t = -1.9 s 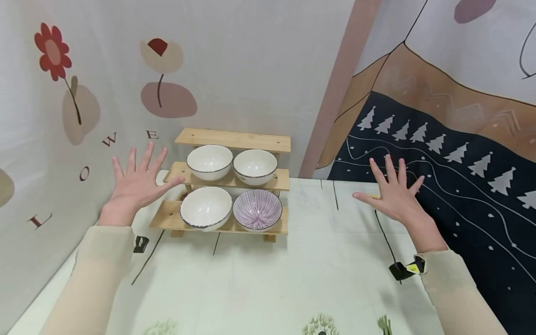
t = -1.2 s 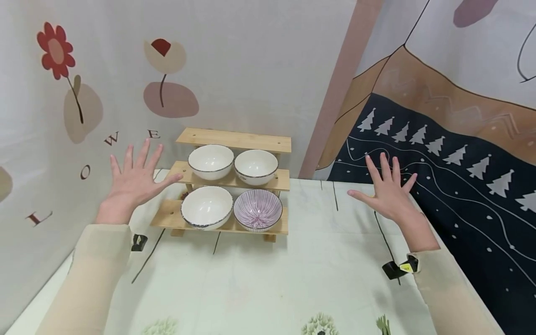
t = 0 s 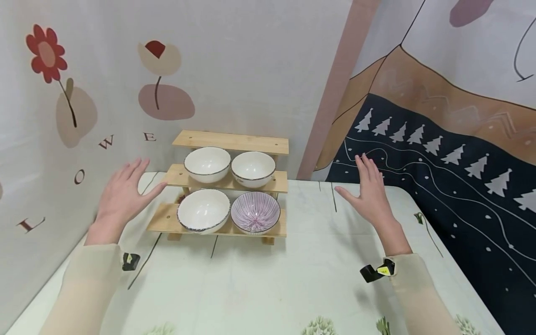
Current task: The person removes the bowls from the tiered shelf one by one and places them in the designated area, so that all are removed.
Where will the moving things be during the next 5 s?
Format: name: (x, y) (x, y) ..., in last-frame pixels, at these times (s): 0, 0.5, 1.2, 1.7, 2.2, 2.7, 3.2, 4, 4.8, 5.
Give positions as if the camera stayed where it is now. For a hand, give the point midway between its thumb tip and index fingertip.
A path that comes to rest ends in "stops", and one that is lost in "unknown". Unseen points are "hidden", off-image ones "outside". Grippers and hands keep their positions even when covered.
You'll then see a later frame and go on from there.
left hand: (147, 171) (149, 177) (150, 193) (153, 200) (154, 203) stops
right hand: (340, 172) (329, 174) (312, 177) (305, 179) (299, 178) (292, 175) (281, 173) (271, 185) (264, 201) (265, 201)

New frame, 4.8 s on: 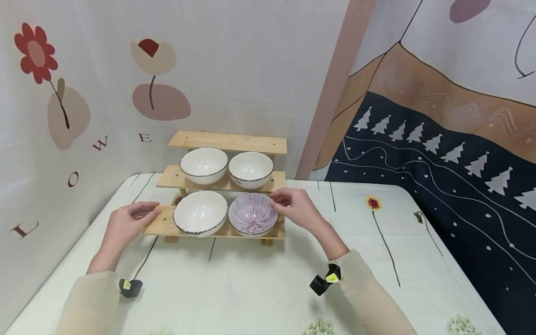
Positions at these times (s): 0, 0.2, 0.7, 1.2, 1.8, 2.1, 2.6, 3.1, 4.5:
purple striped bowl: (253, 214) (253, 214) (257, 214) (266, 214) (277, 210) (283, 206) (294, 200) (305, 194) (313, 189)
right hand: (262, 202) (263, 202) (266, 202) (275, 200) (286, 196) (291, 193) (303, 188) (315, 182) (324, 184)

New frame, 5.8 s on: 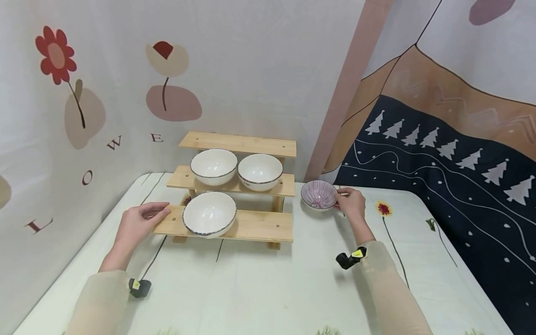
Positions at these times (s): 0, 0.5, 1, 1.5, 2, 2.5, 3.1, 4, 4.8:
right hand: (330, 193) (332, 195) (332, 194) (334, 192) (335, 189) (331, 190) (319, 195) (296, 200) (265, 207)

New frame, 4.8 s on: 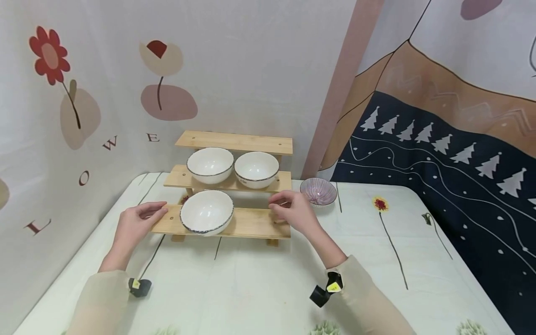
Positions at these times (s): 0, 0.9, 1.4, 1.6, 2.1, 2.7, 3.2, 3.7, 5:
white bowl with blue-patterned rim: (207, 212) (207, 212) (207, 212) (207, 212) (207, 213) (208, 215) (213, 217) (222, 218) (257, 218)
right hand: (262, 205) (228, 209) (221, 207) (220, 207) (219, 206) (220, 207) (226, 207) (235, 206) (269, 205)

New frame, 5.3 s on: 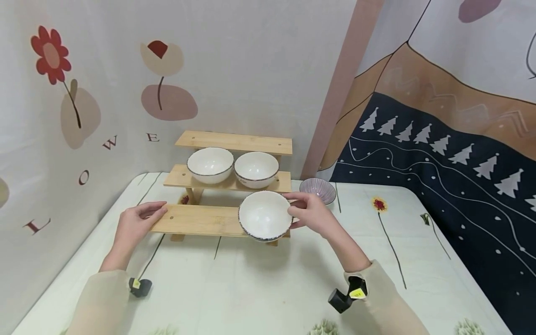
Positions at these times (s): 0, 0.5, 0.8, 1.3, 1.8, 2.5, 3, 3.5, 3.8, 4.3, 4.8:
white bowl with blue-patterned rim: (265, 216) (283, 211) (293, 206) (311, 197) (325, 191) (339, 187) (347, 186) (354, 189) (356, 193) stops
right hand: (279, 203) (296, 200) (305, 196) (324, 190) (339, 186) (355, 185) (362, 186) (368, 190) (370, 194) (369, 198) (368, 200)

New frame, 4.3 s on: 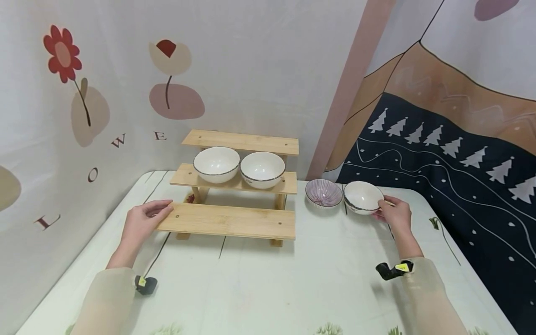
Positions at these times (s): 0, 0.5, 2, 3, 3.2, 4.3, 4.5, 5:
right hand: (377, 200) (375, 202) (375, 202) (373, 198) (370, 198) (342, 193) (337, 192) (326, 186)

